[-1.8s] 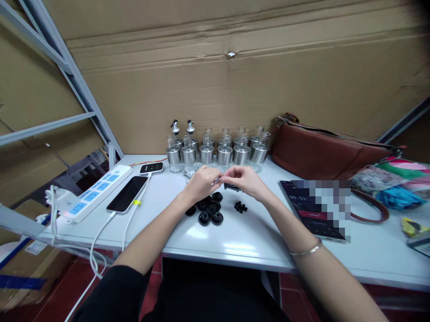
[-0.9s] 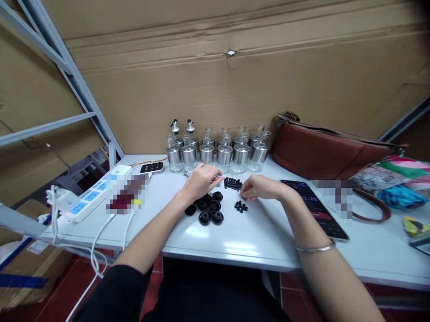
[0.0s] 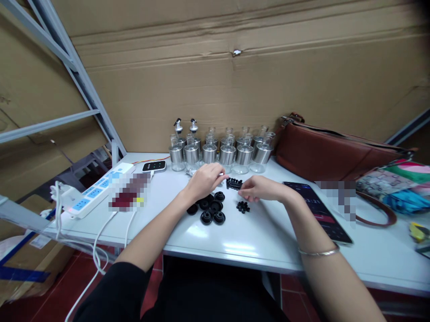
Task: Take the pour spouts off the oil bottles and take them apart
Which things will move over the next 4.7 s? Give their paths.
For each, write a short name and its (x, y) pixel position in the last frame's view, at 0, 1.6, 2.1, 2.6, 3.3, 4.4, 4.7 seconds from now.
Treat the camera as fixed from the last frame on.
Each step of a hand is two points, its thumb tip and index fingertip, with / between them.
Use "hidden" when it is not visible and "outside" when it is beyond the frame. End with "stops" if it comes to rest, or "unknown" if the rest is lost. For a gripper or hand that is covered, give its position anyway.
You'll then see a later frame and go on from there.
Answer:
smartphone with white charging cable: (130, 191) hidden (117, 201) (143, 293) (170, 268) (175, 280) (178, 284)
right hand: (237, 195)/(244, 199) (229, 173)/(230, 166) (229, 174)/(230, 167) (227, 175)/(228, 168) (226, 177)/(227, 170) (225, 174)/(223, 170) (230, 166)/(229, 167)

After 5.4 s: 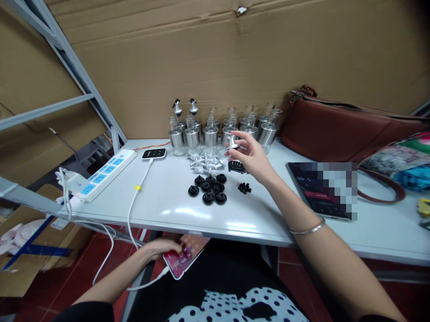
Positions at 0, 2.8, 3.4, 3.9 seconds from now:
left hand: (181, 255)/(184, 250) (188, 243)/(187, 243) (185, 254)/(190, 245) (200, 238)/(194, 245)
right hand: (228, 149)/(230, 133) (227, 150)/(227, 148) stops

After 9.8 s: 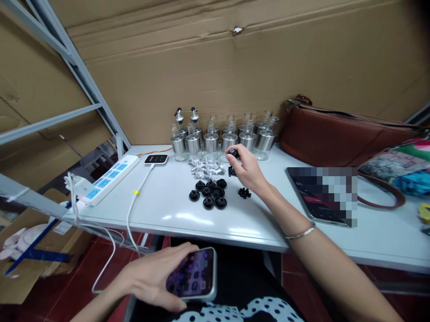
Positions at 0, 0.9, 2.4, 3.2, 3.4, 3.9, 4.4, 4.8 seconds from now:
smartphone with white charging cable: (193, 275) (131, 183) (122, 191) stops
black spout stopper: (234, 153) (232, 155) (222, 159) (218, 159) (221, 155) (220, 159) (217, 157) (214, 156)
silver spout nozzle: hidden hidden (215, 161) (212, 159) (215, 155) (214, 159) (210, 157) (208, 156)
left hand: (181, 318)/(196, 252) (139, 186)/(124, 183) (226, 167)/(222, 155) (219, 166)/(219, 156) (222, 163)/(219, 151) (220, 167)/(221, 156) (218, 165)/(217, 152) (215, 164)/(215, 152)
right hand: (228, 155)/(226, 155) (227, 156)/(225, 156) (221, 156)/(223, 160) (221, 164)/(214, 163) (221, 160)/(221, 155) (219, 159)/(218, 162) (219, 160)/(216, 157) (219, 161)/(212, 156)

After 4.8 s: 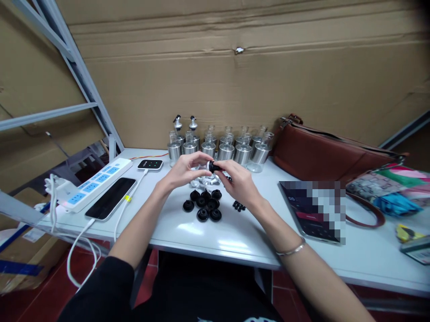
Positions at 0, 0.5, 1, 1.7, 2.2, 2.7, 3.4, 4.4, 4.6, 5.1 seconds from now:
black spout stopper: (213, 166) (213, 166) (212, 168) (212, 168) (228, 160) (225, 165) (227, 191) (225, 206) stops
silver spout nozzle: (206, 165) (206, 165) (205, 165) (205, 166) (198, 169) hidden hidden hidden hidden hidden
left hand: (213, 174)/(213, 162) (212, 173)/(213, 160) (210, 172)/(211, 163) (208, 170)/(210, 164) (204, 169)/(198, 166) (177, 169)/(174, 165) (109, 211)/(91, 200) (115, 210)/(105, 207) (123, 199)/(114, 194) (115, 206)/(103, 200)
right hand: (218, 172)/(211, 166) (218, 172)/(210, 165) (219, 173)/(209, 166) (221, 173)/(209, 168) (230, 166)/(229, 158) (227, 168)/(225, 163) (228, 193)/(226, 190) (220, 199)/(221, 197) (220, 192)/(220, 191) (221, 186)/(222, 185)

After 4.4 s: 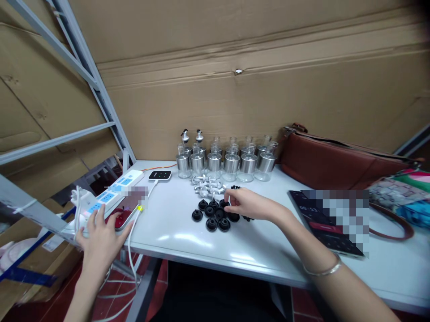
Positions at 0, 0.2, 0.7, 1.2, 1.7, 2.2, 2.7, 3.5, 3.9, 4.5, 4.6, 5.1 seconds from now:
left hand: (129, 219)/(119, 216) (135, 209)/(127, 204) (128, 215)/(117, 209) (129, 217)/(120, 214) (130, 216)/(121, 211) (136, 209)/(129, 204) (117, 228)/(108, 223) (133, 214)/(127, 207) (134, 211)/(130, 204) (196, 190)/(195, 190) (201, 184)/(200, 186) (191, 171)/(188, 183)
right hand: (227, 208)/(228, 206) (227, 202)/(227, 201) (228, 195)/(229, 194) (228, 195)/(229, 194) (228, 195)/(229, 194) (228, 194)/(229, 194) (228, 194)/(230, 194) (228, 195)/(230, 195) (229, 195)/(231, 196) (225, 183)/(222, 180) (227, 172)/(223, 164) (200, 132)/(207, 133)

